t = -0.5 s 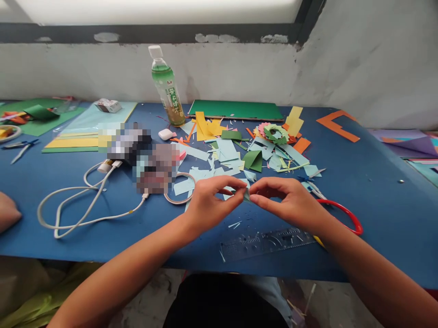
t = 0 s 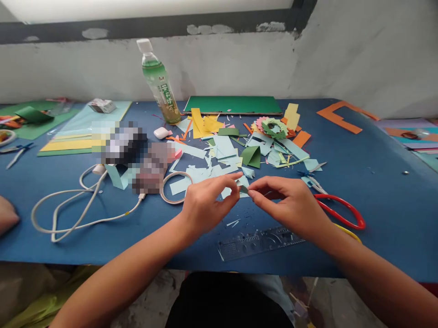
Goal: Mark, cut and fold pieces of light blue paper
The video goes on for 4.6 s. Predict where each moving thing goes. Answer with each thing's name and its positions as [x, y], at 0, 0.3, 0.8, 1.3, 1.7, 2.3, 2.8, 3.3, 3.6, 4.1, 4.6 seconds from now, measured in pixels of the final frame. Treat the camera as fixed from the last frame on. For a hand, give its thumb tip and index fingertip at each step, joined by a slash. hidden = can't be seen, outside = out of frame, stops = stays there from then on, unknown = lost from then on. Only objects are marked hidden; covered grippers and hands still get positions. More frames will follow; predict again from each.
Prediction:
small light blue paper piece: [244, 190] [245, 191] [228, 201] [237, 192] [241, 190] [244, 188] [247, 188] [246, 192] [246, 198] [244, 190] [245, 192]
left hand: [237, 189]/[238, 193] [239, 190]/[243, 189] [221, 197]/[224, 196] [230, 190]/[235, 190] [236, 190]/[239, 189] [236, 190]/[237, 192] [242, 192]/[247, 189] [239, 193]/[244, 194] [237, 199]/[241, 200] [240, 195]/[244, 195] [239, 199]/[244, 200]
right hand: [251, 193]/[248, 195] [249, 192]/[248, 196] [244, 202]/[244, 204] [241, 199]/[240, 199] [246, 197]/[246, 203] [253, 195]/[248, 198] [255, 195]/[246, 193] [253, 194]/[253, 200] [254, 195]/[257, 199] [249, 195]/[248, 194] [251, 194]/[250, 200]

